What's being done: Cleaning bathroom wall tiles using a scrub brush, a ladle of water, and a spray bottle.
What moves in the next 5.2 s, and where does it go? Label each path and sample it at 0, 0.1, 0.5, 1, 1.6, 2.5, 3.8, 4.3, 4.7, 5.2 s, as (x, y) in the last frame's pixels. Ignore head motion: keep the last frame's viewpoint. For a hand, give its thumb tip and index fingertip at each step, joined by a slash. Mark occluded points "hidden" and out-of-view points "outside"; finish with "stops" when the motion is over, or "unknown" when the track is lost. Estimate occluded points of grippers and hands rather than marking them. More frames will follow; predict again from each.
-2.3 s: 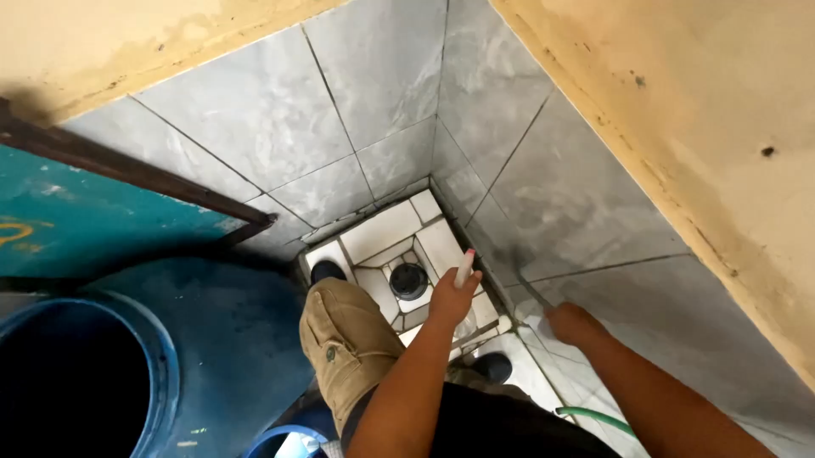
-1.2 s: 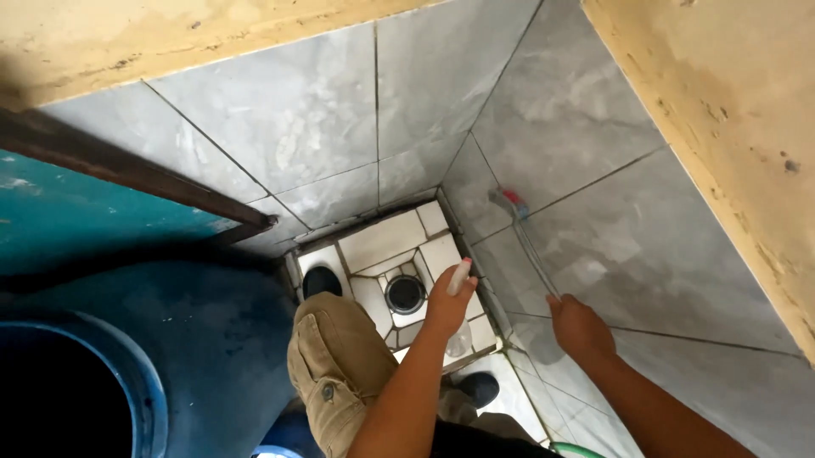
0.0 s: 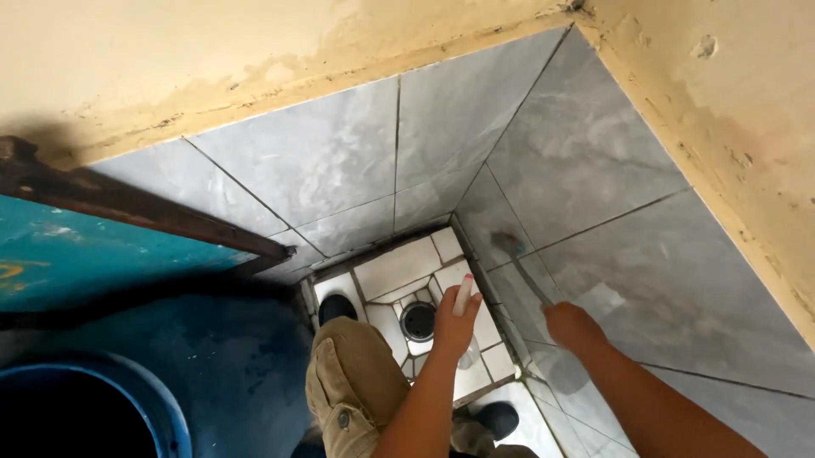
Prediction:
long-handled gray scrub brush: (542, 298) (544, 278) (532, 279) (538, 286) (535, 269) (520, 245) (476, 187) (488, 169) (476, 169) (419, 180)
clear spray bottle with pink nozzle: (462, 310) (458, 314) (451, 296) (436, 298) (431, 277) (431, 252) (395, 217) (403, 219) (384, 217) (343, 239)
left hand: (478, 295)/(470, 293) (472, 297)/(466, 298) (461, 275)/(456, 282) (448, 276)/(443, 285) (446, 257)/(445, 261) (450, 229)/(446, 236) (424, 201)/(418, 191) (430, 195)/(423, 198) (406, 195)/(391, 177) (360, 215)/(356, 209)
right hand: (543, 308)/(550, 315) (544, 285)/(550, 295) (534, 291)/(543, 303) (543, 298)/(547, 313) (541, 281)/(537, 291) (526, 262)/(508, 263) (470, 179)/(473, 220) (491, 166)/(485, 204) (482, 168)/(475, 206) (421, 186)/(438, 218)

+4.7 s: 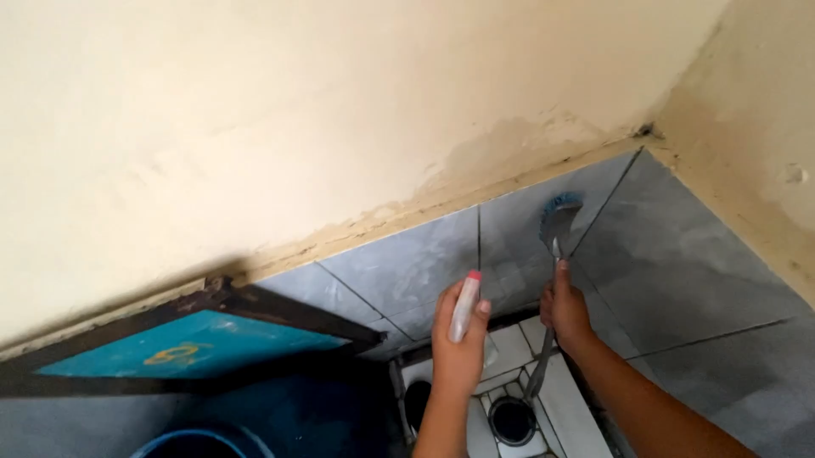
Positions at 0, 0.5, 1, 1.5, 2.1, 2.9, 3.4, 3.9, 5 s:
long-handled gray scrub brush: (558, 265) (500, 275) (441, 297) (413, 304) (427, 298) (436, 256) (452, 287) (447, 286) (468, 283)
clear spray bottle with pink nozzle: (465, 321) (429, 335) (385, 372) (361, 398) (366, 403) (368, 416) (385, 410) (397, 414) (402, 408)
left hand: (484, 302)/(471, 284) (444, 314)/(441, 307) (391, 343)/(392, 342) (364, 366)/(365, 364) (369, 374)/(369, 373) (368, 388)/(369, 389) (387, 383)/(389, 389) (402, 385)/(403, 390) (408, 381)/(406, 381)
right hand: (563, 263)/(559, 301) (502, 280)/(521, 311) (450, 296)/(459, 304) (411, 316)/(423, 313) (436, 316)/(436, 309) (444, 266)/(459, 251) (443, 294)/(477, 281) (451, 295)/(497, 289) (472, 294)/(502, 280)

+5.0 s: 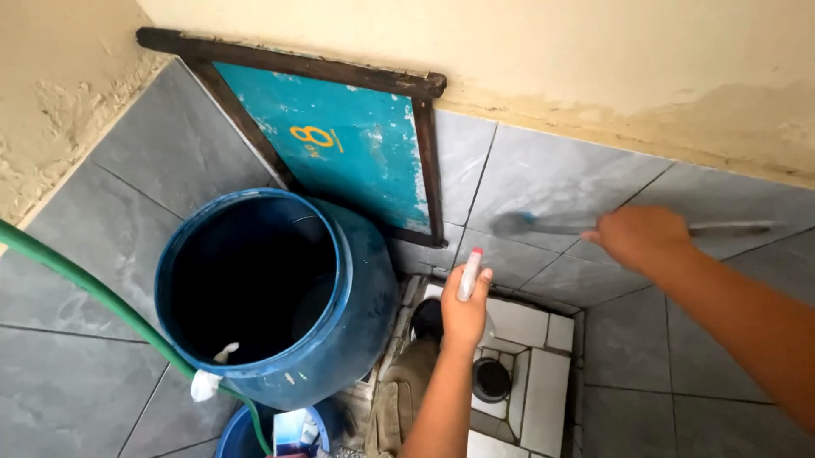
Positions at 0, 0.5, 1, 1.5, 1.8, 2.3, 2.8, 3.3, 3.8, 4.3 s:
long-handled gray scrub brush: (588, 230) (596, 240) (595, 229) (605, 239) (613, 242) (636, 235) (704, 260) (715, 270) (604, 375) (584, 443)
clear spray bottle with pink nozzle: (469, 289) (468, 298) (470, 312) (475, 315) (474, 316) (493, 319) (513, 323) (524, 327) (446, 366) (435, 422)
left hand: (489, 272)/(482, 273) (484, 283)/(477, 279) (476, 290)/(472, 287) (483, 294)/(486, 306) (482, 294)/(483, 301) (505, 302)/(503, 302) (531, 308)/(528, 309) (541, 312)/(535, 318) (464, 357)/(456, 331) (451, 421)/(445, 395)
right hand: (587, 240)/(621, 247) (592, 245)/(634, 256) (592, 241)/(629, 247) (603, 249)/(642, 255) (608, 247)/(644, 251) (630, 248)/(671, 251) (714, 267)/(739, 260) (718, 276)/(737, 276) (601, 384)/(600, 390) outside/(584, 454)

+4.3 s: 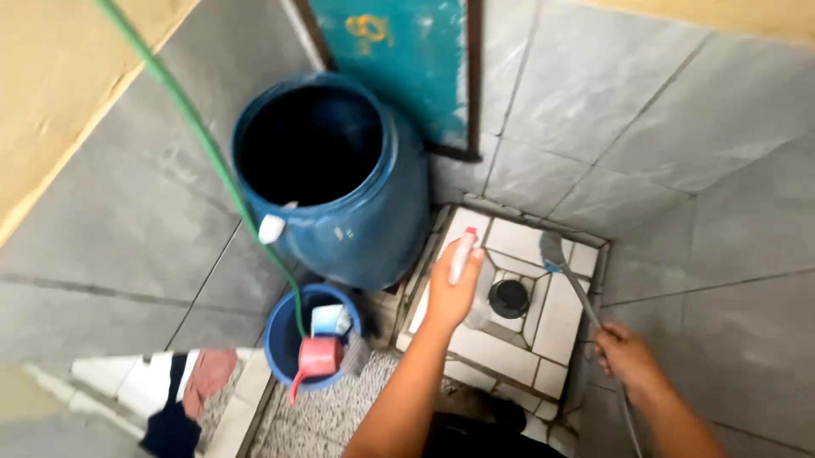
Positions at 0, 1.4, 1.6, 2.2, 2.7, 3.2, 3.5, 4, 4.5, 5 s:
long-handled gray scrub brush: (595, 322) (457, 347) (461, 332) (431, 336) (359, 363) (337, 364) (301, 390) (256, 379) (199, 329) (261, 281)
clear spray bottle with pink nozzle: (463, 270) (424, 323) (430, 314) stops
pink plastic water ladle: (318, 358) (318, 358) (318, 358) (318, 358) (318, 358) (304, 343) (265, 333) (286, 316) (339, 182) (349, 148)
left hand: (479, 252)/(475, 240) (418, 326)/(414, 318) (425, 318)/(420, 308) (423, 329)/(412, 320) (305, 378)/(271, 391) (292, 383)/(291, 381) (258, 401)/(248, 393) (256, 380)/(275, 380) (203, 351)/(221, 338) (258, 322)/(249, 299)
right hand: (597, 335)/(593, 333) (456, 354)/(457, 352) (457, 337)/(464, 334) (427, 343)/(432, 334) (360, 374)/(363, 357) (324, 370)/(331, 379) (270, 366)/(275, 382) (254, 399)/(251, 410) (322, 256)/(337, 271) (344, 162)/(345, 159)

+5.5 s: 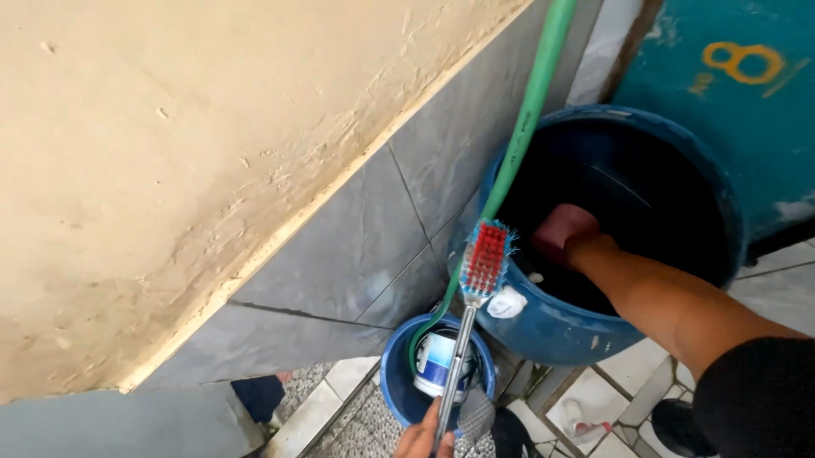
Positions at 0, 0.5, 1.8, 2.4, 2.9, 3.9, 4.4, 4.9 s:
long-handled gray scrub brush: (453, 375) (445, 374) outside outside outside outside outside hidden
pink plastic water ladle: (564, 233) (529, 243) (315, 375) outside outside outside outside outside
left hand: (445, 432)/(435, 402) (443, 437)/(432, 404) outside outside outside outside unknown
right hand: (557, 258)/(557, 253) (555, 234)/(561, 248) (344, 381)/(361, 386) outside outside outside outside outside

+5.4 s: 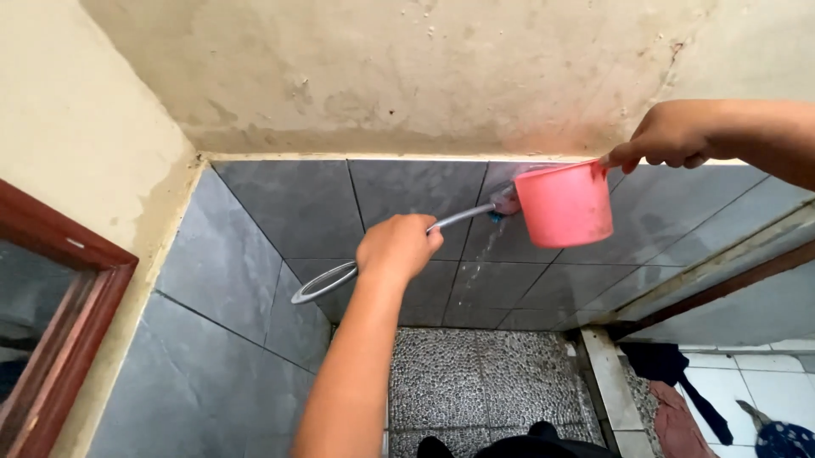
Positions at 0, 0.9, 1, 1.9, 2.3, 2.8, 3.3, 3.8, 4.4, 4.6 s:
long-handled gray scrub brush: (430, 226) (385, 294) (397, 294) (369, 271) (342, 275) (288, 277) (326, 282) (431, 295) (616, 229) (623, 227)
pink plastic water ladle: (564, 204) (515, 218) (517, 221) (457, 218) (432, 215) (316, 195) (429, 204) (610, 237) (790, 222) outside
left hand: (435, 233)/(430, 230) (384, 306)/(385, 307) (399, 304)/(400, 307) (365, 275)/(366, 284) (354, 276)/(358, 285) (290, 280)/(297, 290) (328, 284)/(329, 296) (431, 297)/(421, 308) (626, 232)/(605, 238) (631, 232)/(612, 236)
right hand: (610, 162)/(631, 173) (559, 193)/(575, 186) (559, 197)/(576, 191) (490, 193)/(510, 186) (462, 188)/(478, 182) (342, 152)/(364, 151) (463, 167)/(473, 172) (655, 218)/(663, 217) outside outside

